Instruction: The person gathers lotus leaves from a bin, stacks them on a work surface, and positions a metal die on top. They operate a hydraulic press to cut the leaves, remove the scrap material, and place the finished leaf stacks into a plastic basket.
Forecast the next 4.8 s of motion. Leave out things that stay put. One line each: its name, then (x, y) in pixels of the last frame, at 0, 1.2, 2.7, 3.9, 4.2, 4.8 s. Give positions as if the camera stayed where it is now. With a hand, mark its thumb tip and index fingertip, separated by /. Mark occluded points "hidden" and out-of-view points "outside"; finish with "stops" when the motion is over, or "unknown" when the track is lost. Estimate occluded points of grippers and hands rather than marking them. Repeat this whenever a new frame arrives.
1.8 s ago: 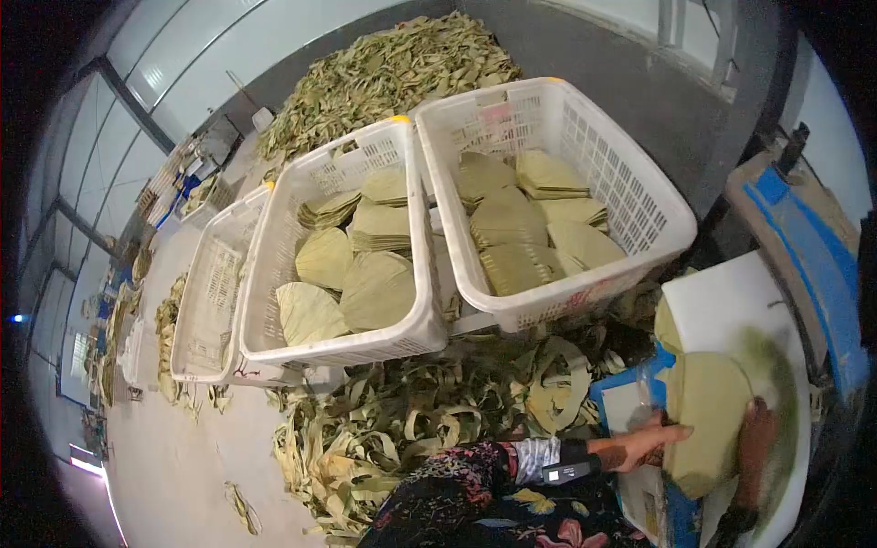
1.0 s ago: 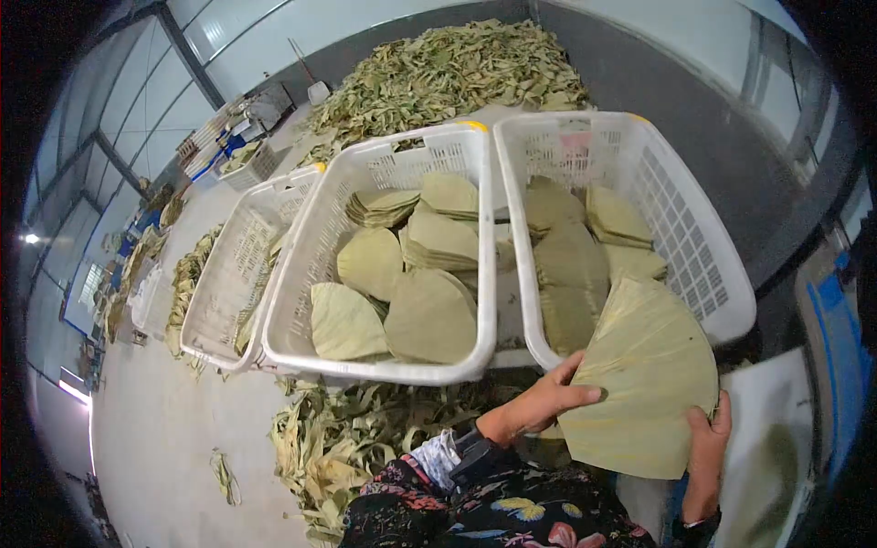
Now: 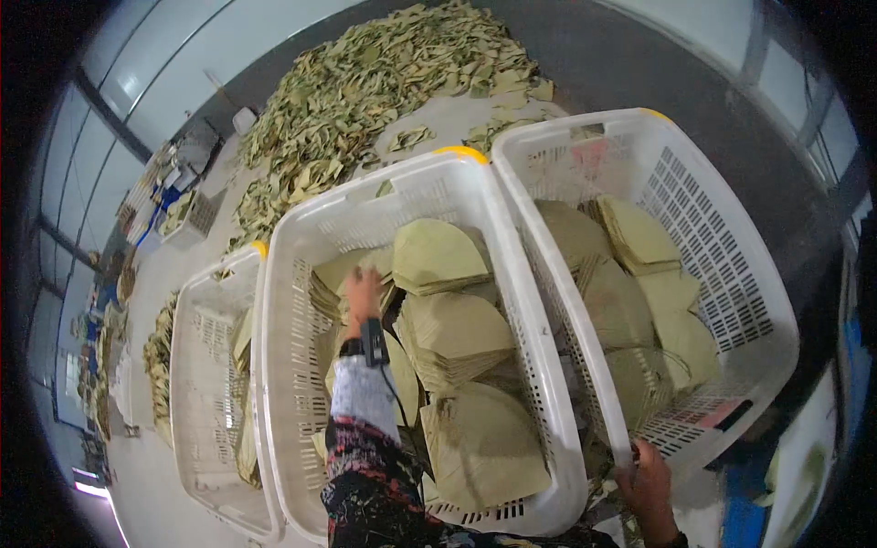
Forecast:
left hand: (376, 267)/(363, 263) outside unknown

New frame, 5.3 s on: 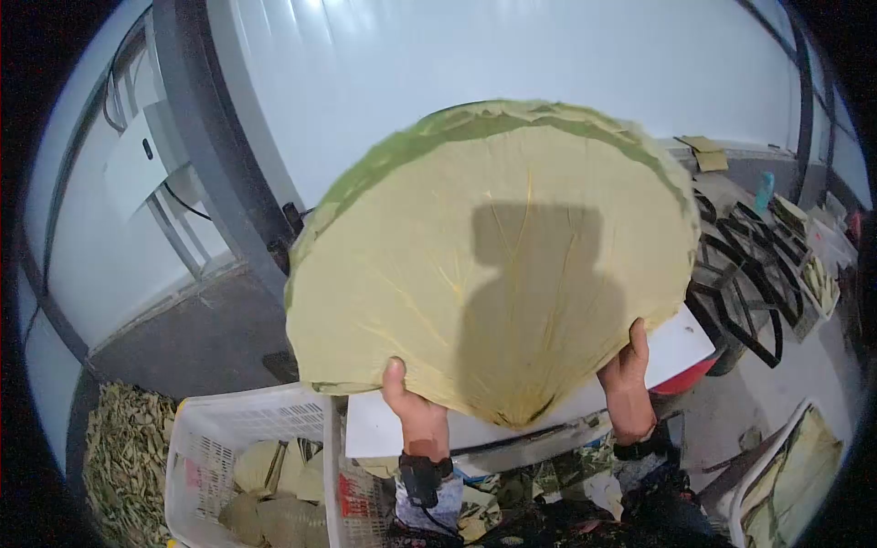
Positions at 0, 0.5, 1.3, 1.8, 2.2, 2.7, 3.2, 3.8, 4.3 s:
large stack of folded lotus leaves: (493, 263) (529, 287) (566, 305) (557, 295) (553, 301) (561, 301) (539, 290) (508, 337) (503, 339)
left hand: (385, 365)/(403, 330) (395, 383)/(402, 351) (469, 393)/(448, 367) (463, 383)/(447, 361) (461, 377)/(445, 360) (470, 388)/(460, 372) (448, 382)/(437, 363) (412, 361)/(412, 359) (523, 371)/(512, 336)
right hand: (644, 320)/(618, 294) (651, 296)/(639, 284) (670, 289)/(656, 274) (660, 288)/(644, 278) (659, 284)/(643, 272) (656, 291)/(640, 278) (663, 287)/(645, 279) (592, 325)/(594, 318) (588, 330)/(592, 320)

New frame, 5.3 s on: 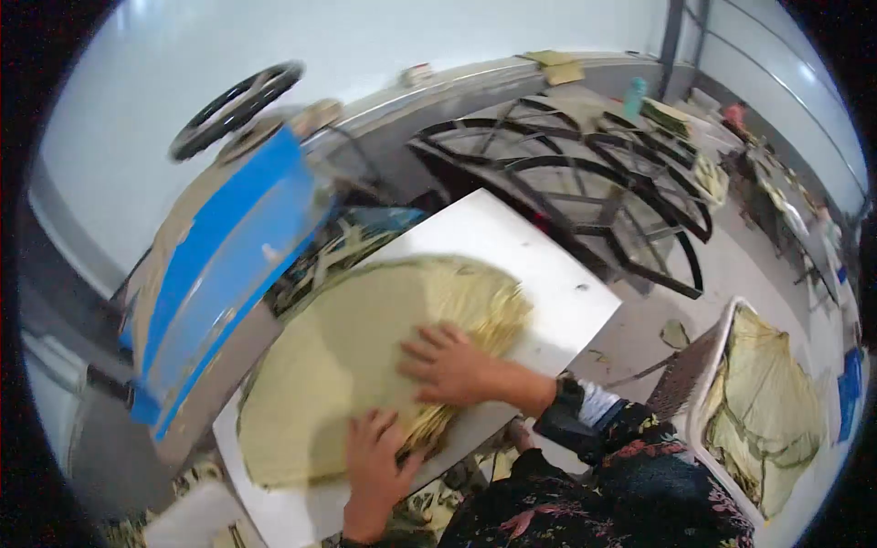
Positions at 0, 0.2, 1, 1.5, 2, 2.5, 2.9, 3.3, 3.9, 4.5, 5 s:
large stack of folded lotus leaves: (377, 359) (373, 358) (372, 365) (354, 380) (353, 390) (373, 370) (381, 362) (381, 366) (355, 375) (355, 375) (350, 387)
black fan-shaped metal die: (654, 178) (654, 178) (622, 167) (416, 299) (273, 423) (335, 362) (363, 340) (361, 343) (291, 432) (298, 455) (305, 458)
left hand: (419, 453)/(401, 427) (423, 453)/(400, 420) (419, 454)/(401, 423) (422, 454)/(403, 424) (418, 453)/(399, 431) (424, 454)/(404, 426) (425, 450)/(400, 422) (424, 449)/(397, 424) (413, 492)/(388, 473) (423, 499)/(416, 489) (412, 486)/(401, 467)
right hand: (422, 397)/(405, 366) (499, 336)/(487, 315) (658, 170)/(655, 162) (544, 289)/(516, 280) (364, 397)/(350, 394) (385, 397)/(368, 390) (387, 388)/(375, 383) (391, 394)/(381, 394) (380, 463)/(365, 441) (393, 463)/(374, 441) (390, 459)/(377, 441)

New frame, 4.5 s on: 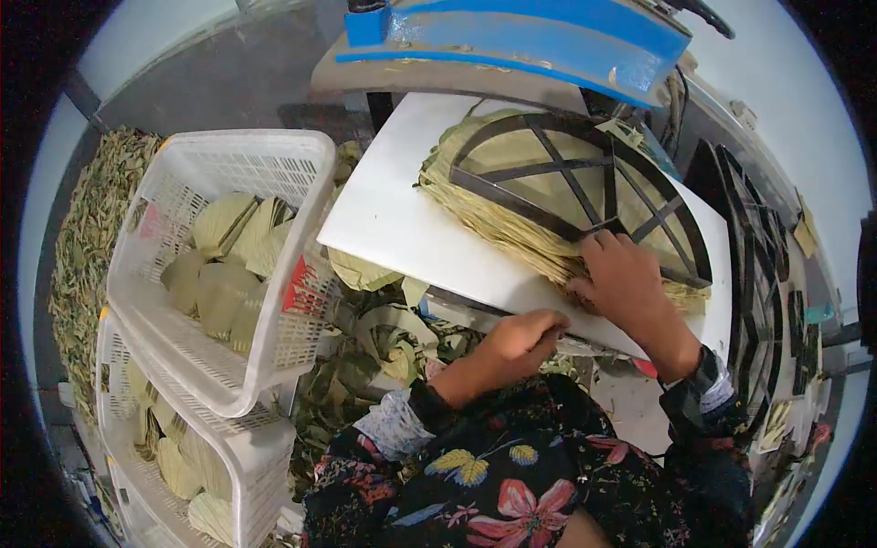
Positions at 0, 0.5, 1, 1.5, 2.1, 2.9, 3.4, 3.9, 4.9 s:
large stack of folded lotus leaves: (562, 205) (562, 207) (565, 210) (575, 207) (653, 234) (652, 243) (653, 247) (652, 244) (648, 237)
black fan-shaped metal die: (589, 185) (591, 190) (592, 189) (603, 184) (654, 210) (661, 222) (673, 222) (688, 221) (659, 209)
left hand: (556, 334)/(564, 321) (560, 316)/(560, 294) (560, 283)/(568, 282) (566, 283)/(575, 293) (668, 303)/(696, 263) (656, 283)/(682, 261) (665, 270)/(688, 251) (683, 260)/(698, 245) (668, 263)/(681, 249)
right hand: (578, 283)/(591, 252) (576, 278)/(593, 255) (581, 271)/(594, 249) (574, 275)/(585, 258) (662, 343)/(677, 321) (660, 330)/(669, 305) (657, 329)/(662, 309) (658, 289)/(654, 281) (684, 276)/(679, 281)

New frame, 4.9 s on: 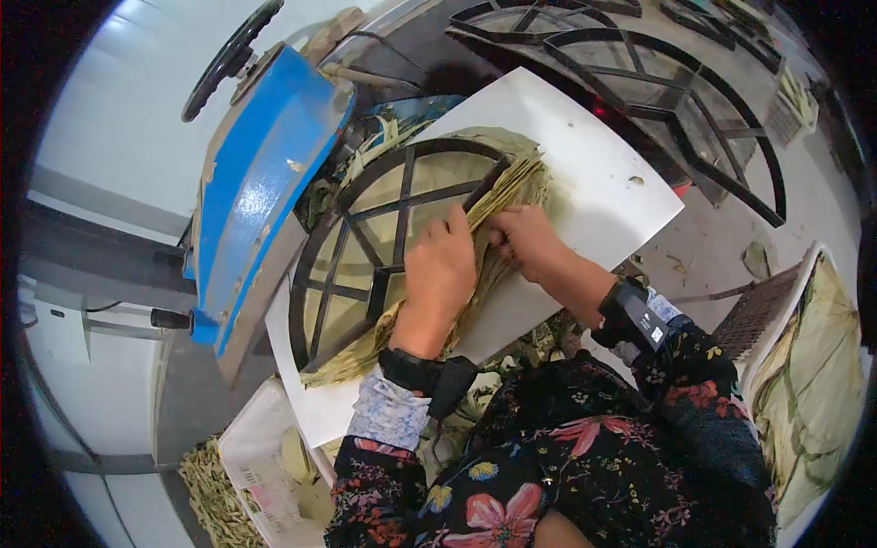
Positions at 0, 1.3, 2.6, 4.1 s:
large stack of folded lotus leaves: (418, 249) (431, 249) (432, 249) (401, 259)
black fan-shaped metal die: (384, 237) (401, 231) (404, 235) (381, 245)
left hand: (455, 241)/(450, 215) (475, 263)/(460, 210) (473, 274)/(462, 222) (461, 280)/(462, 238)
right hand: (490, 219)/(489, 230) (534, 276)/(525, 257) (537, 283)/(528, 266) (529, 290)/(523, 274)

